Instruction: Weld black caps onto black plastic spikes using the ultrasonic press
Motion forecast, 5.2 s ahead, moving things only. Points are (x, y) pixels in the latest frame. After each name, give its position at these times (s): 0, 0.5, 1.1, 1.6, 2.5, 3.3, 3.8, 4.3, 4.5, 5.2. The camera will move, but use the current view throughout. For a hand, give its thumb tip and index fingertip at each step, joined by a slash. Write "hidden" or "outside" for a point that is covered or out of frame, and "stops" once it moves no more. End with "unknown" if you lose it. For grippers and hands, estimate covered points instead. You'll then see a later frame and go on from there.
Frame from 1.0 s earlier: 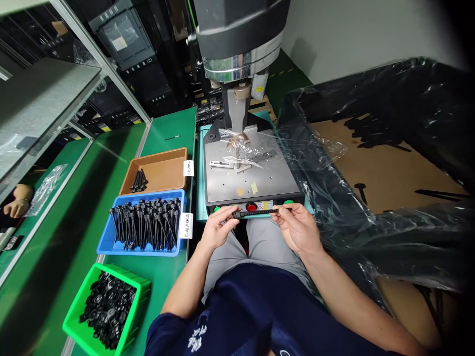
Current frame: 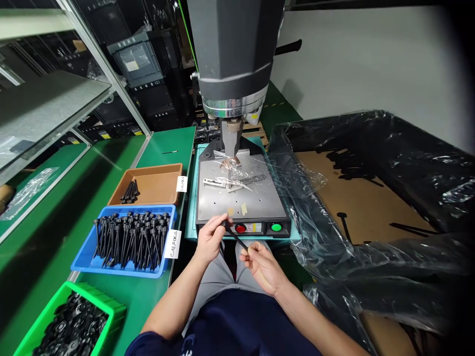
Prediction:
black plastic spike: (237, 238) (235, 235) (250, 226) (247, 203) (230, 173) stops
round black cap: (226, 224) (229, 215) (255, 207) (250, 185) (234, 165) stops
clear plastic film: (237, 172) (237, 172) (237, 172) (236, 176) (238, 174) (239, 175) (242, 177) (243, 177) (244, 177) (249, 178)
left hand: (223, 228)/(228, 216) (229, 216)/(226, 214) (218, 179)/(211, 176) (226, 178)/(224, 173) (228, 174)/(221, 162) (228, 176)/(219, 165) (232, 179)/(221, 166) (233, 179)/(221, 169) (231, 181)/(219, 170) (205, 230)/(196, 219)
right hand: (248, 249)/(251, 251) (240, 225)/(237, 218) (253, 206)/(254, 204) (248, 188)/(250, 184) (234, 164)/(232, 161) (230, 163)/(233, 165) (250, 162)/(250, 158) (250, 173)/(250, 170) (252, 183)/(251, 182) (278, 227)/(290, 215)

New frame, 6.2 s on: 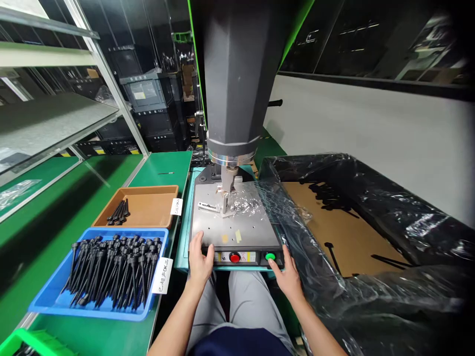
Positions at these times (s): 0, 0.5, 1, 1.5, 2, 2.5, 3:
black plastic spike: (226, 202) (226, 202) (226, 202) (228, 193) (233, 237) (231, 240) (221, 255)
round black cap: hidden hidden hidden (229, 187) (238, 220) (235, 236) (224, 241)
clear plastic film: (242, 205) (241, 204) (234, 201) (232, 199) (230, 202) (233, 208) (233, 208)
left hand: (210, 245)/(204, 233) (227, 215)/(225, 212) (228, 207)/(226, 207) (229, 201)/(225, 201) (222, 204)/(219, 203) (227, 240)/(225, 233) (225, 256)/(224, 256)
right hand: (272, 258)/(283, 245) (262, 233)/(261, 227) (237, 202)/(237, 199) (226, 189)/(227, 185) (236, 218)/(238, 216) (230, 240)/(232, 231) (227, 254)/(232, 233)

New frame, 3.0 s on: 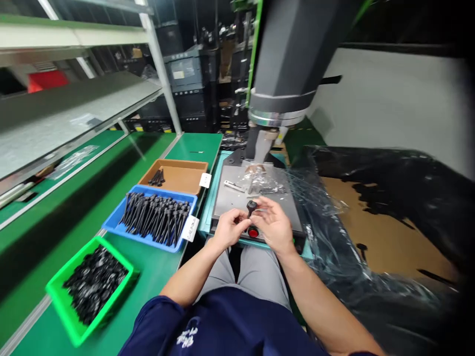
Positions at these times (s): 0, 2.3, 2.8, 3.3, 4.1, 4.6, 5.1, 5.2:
black plastic spike: hidden hidden hidden hidden (240, 233) (248, 244) (273, 222) (274, 218)
round black cap: hidden hidden hidden (226, 218) (237, 224) (242, 223) (274, 203) (277, 200)
left hand: (249, 219)/(248, 220) (109, 275)/(113, 267) (165, 235)/(164, 231) (227, 225)/(225, 217) (234, 228)/(234, 223) (242, 230)/(243, 224) (243, 183)/(242, 183) (246, 182)/(245, 180)

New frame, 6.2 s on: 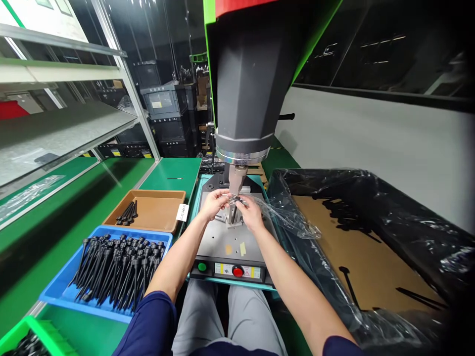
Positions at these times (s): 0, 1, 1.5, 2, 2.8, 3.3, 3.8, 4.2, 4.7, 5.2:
left hand: (232, 197)/(230, 191) (230, 200)/(229, 194) (232, 199)/(229, 190) (226, 206)/(215, 192) (200, 262)/(194, 247) (200, 265)/(194, 247) (203, 247)/(200, 238) (220, 206)/(217, 203) (228, 199)/(225, 199) (229, 197)/(225, 195)
right hand: (238, 201)/(236, 196) (239, 203)/(240, 196) (247, 206)/(250, 197) (248, 225)/(249, 218) (277, 274)/(288, 259) (277, 274)/(289, 260) (278, 273)/(288, 260) (275, 258)/(275, 253) (244, 215)/(246, 208) (234, 199)/(234, 195)

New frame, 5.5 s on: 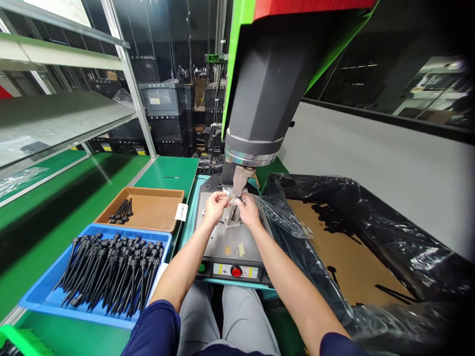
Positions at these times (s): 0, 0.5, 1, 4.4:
black plastic spike: (233, 211) (244, 246) (244, 246) hidden
round black cap: (237, 200) (245, 234) (248, 245) hidden
left hand: (230, 197)/(226, 195) (224, 209)/(218, 204) (244, 257)/(241, 251) (208, 278)/(209, 267)
right hand: (237, 200)/(236, 196) (242, 238)/(244, 229) (239, 247)/(241, 237) unknown

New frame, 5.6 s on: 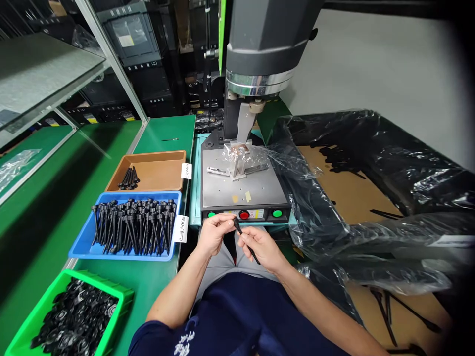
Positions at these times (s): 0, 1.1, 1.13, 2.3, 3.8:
black plastic spike: (247, 242) (258, 180) (258, 178) (248, 170) (240, 161)
round black cap: (236, 222) (258, 160) (260, 160) (245, 153) (242, 149)
left hand: (233, 222)/(233, 218) (235, 153)/(230, 148) (236, 153)/(231, 149) (242, 158)/(233, 149) (239, 159)/(233, 149)
right hand: (241, 234)/(240, 240) (258, 162)/(257, 160) (260, 161)/(260, 158) (242, 151)/(240, 148) (244, 150)/(244, 144)

